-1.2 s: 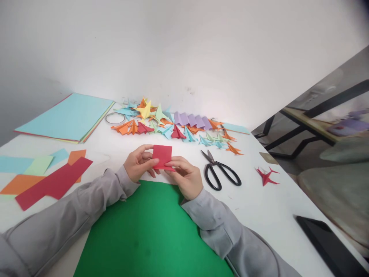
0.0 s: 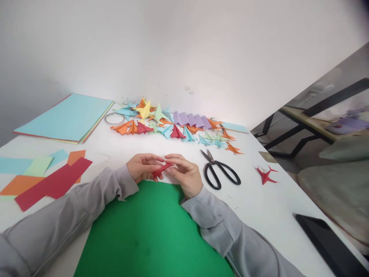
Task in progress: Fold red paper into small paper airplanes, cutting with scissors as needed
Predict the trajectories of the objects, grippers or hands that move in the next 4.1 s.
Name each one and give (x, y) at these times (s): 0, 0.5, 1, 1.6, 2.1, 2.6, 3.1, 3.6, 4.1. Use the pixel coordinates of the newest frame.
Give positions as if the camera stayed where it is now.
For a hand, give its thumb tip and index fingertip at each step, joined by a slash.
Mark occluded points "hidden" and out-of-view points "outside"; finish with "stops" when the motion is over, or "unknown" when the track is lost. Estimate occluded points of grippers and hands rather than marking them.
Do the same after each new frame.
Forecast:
left hand: (163, 167)/(164, 161) (165, 167)/(161, 164) (166, 164)/(162, 168) stops

